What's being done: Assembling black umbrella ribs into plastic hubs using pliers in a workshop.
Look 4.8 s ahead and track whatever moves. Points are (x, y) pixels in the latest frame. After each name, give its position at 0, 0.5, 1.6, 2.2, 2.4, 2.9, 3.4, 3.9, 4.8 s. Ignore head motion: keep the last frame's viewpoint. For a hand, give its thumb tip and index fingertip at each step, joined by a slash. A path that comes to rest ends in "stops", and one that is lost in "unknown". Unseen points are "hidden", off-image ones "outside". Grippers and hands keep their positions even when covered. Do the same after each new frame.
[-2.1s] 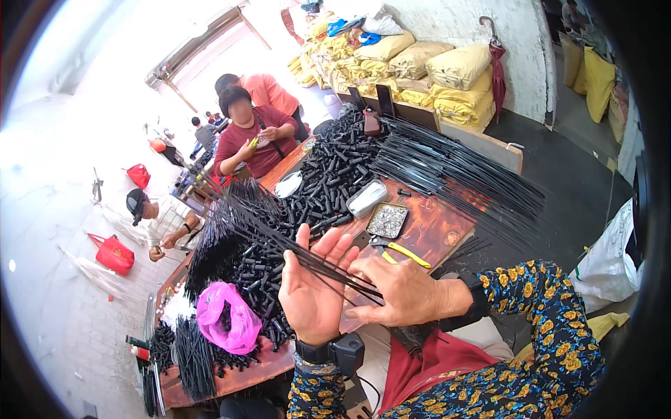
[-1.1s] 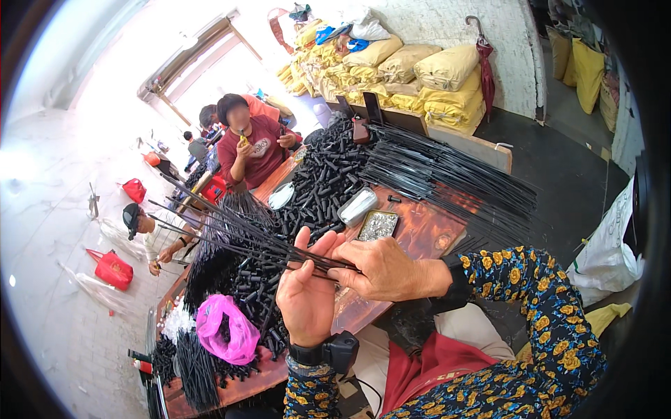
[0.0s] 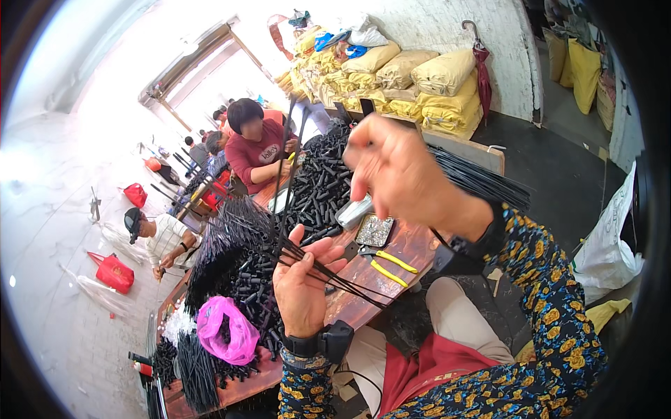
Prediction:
bundle of black umbrella ribs: (299, 257) (306, 269) (322, 267) (288, 285) (279, 285) (282, 278) (313, 269) (288, 258) (296, 271)
left hand: (307, 258)/(300, 232) (307, 261)/(301, 231) (315, 269)/(327, 243) (281, 270)/(286, 244) (275, 279)/(284, 252) (286, 271)/(297, 246) (320, 262)/(332, 244) (296, 258)/(314, 237) (336, 287)/(345, 276)
right hand: (346, 158)/(348, 157) (336, 223)/(348, 232) (339, 259)/(345, 267) (433, 219)/(435, 216) (448, 217)/(446, 213) (410, 175)/(407, 182) (363, 282)/(364, 277) (355, 306)/(351, 306) (370, 326)/(367, 323)

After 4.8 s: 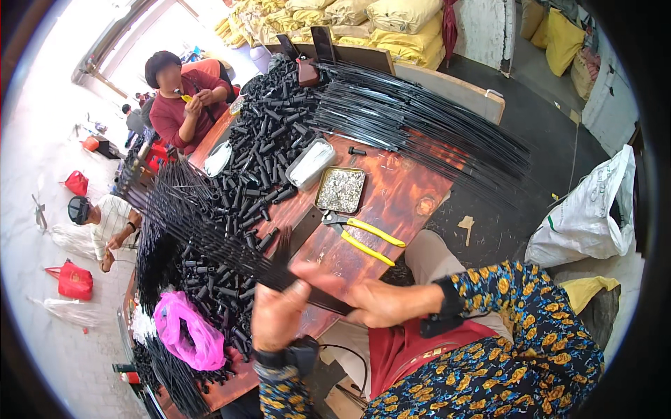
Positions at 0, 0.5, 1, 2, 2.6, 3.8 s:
bundle of black umbrella ribs: (246, 262) (331, 301) (327, 301) (327, 307) (312, 299) (313, 305)
left hand: (302, 284)/(311, 264) (322, 320)/(315, 305) (312, 312)/(275, 276) (295, 293)/(300, 277) (281, 304)/(283, 287) (270, 274)/(279, 259)
right hand: (349, 315)/(345, 310) (364, 306)/(362, 300) (375, 302)/(376, 297) (370, 196)/(372, 194) (310, 154)/(308, 153) (326, 248)/(289, 260)

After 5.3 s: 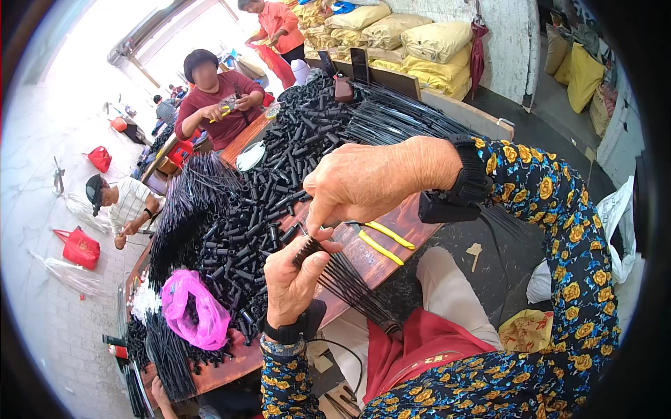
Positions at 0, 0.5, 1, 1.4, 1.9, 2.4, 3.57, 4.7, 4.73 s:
bundle of black umbrella ribs: (344, 281) (347, 277) (341, 277) (339, 273) (351, 285) (355, 289) (352, 300) hidden hidden
thin silver wire pin: (304, 228) (317, 221) (329, 274) (336, 306) (343, 336) (353, 357) (352, 346) hidden hidden
left hand: (325, 248)/(327, 235) (330, 245)/(335, 237) (312, 246)/(321, 241) (311, 252)/(314, 221) (355, 270)/(336, 235) (318, 258)/(312, 241) (348, 256)/(333, 233) unknown
right hand: (338, 219)/(332, 231) (326, 237)/(316, 234) (360, 262)/(365, 239) (335, 300)/(337, 283) (356, 314)/(351, 306) (360, 319)/(358, 313) (362, 321)/(359, 313) (339, 169)/(338, 168) (339, 169)/(339, 169)

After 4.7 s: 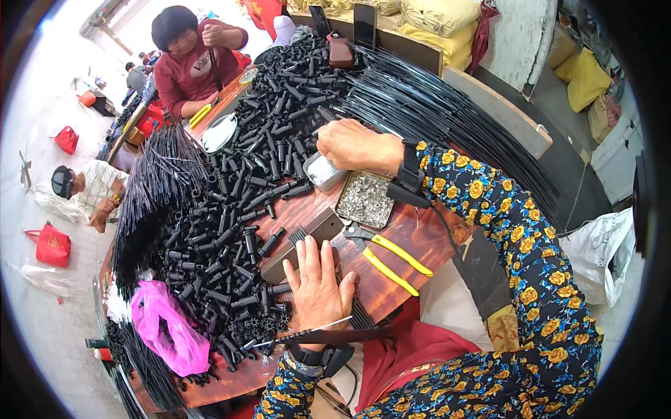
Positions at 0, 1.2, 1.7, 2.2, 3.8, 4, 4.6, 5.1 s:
thin silver wire pin: hidden hidden (332, 371) hidden hidden hidden hidden (345, 382)
right hand: (333, 155)/(332, 154) (323, 220)/(316, 220) (335, 217)/(317, 222) (326, 209)/(317, 213) (301, 220)/(294, 216) (304, 201)/(301, 198) (336, 153)/(332, 151) (335, 212)/(317, 213)

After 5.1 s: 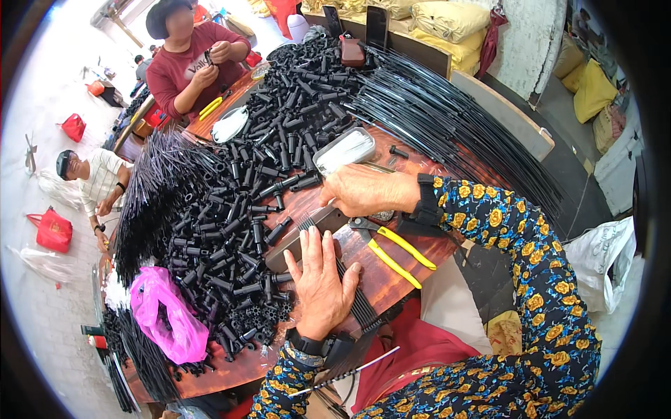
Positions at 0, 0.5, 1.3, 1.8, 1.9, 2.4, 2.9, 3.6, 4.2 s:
thin silver wire pin: (346, 372) (354, 380) (367, 393) hidden hidden hidden (357, 402) hidden hidden
right hand: (340, 204)/(323, 204) (333, 205)/(317, 203) (341, 193)/(314, 202) (339, 197)/(312, 206) (337, 199)/(311, 206) (331, 202)/(309, 207) (327, 205)/(317, 210) (327, 207)/(311, 203) (331, 203)/(324, 205)

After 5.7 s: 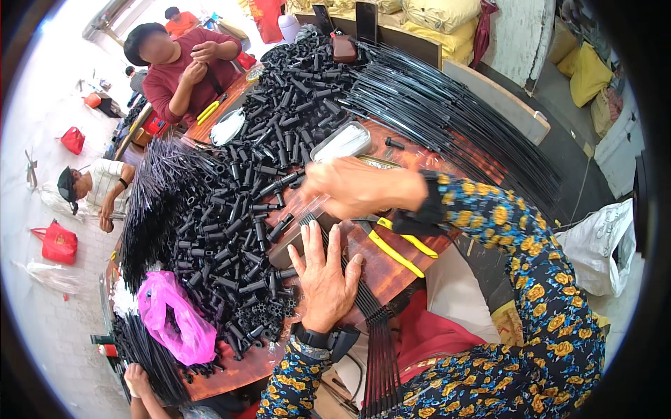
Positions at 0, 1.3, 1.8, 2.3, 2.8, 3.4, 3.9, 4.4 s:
bundle of black umbrella ribs: (374, 312) (341, 298) (344, 343) (356, 329) (377, 321) (462, 256) (347, 320) (350, 358)
left hand: (358, 260)/(334, 228) (302, 329)/(391, 281) (365, 341)/(374, 332) (290, 337)/(303, 325) (330, 337)/(341, 323) (425, 360)/(428, 337) (282, 365)/(276, 326) (317, 351)/(306, 311)
right hand: (325, 201)/(308, 200) (335, 381)/(344, 332) (303, 291)/(330, 282) (381, 366)/(364, 327) (378, 315)/(354, 300) (454, 249)/(436, 248) (376, 359)/(360, 339) (374, 377)/(365, 360)

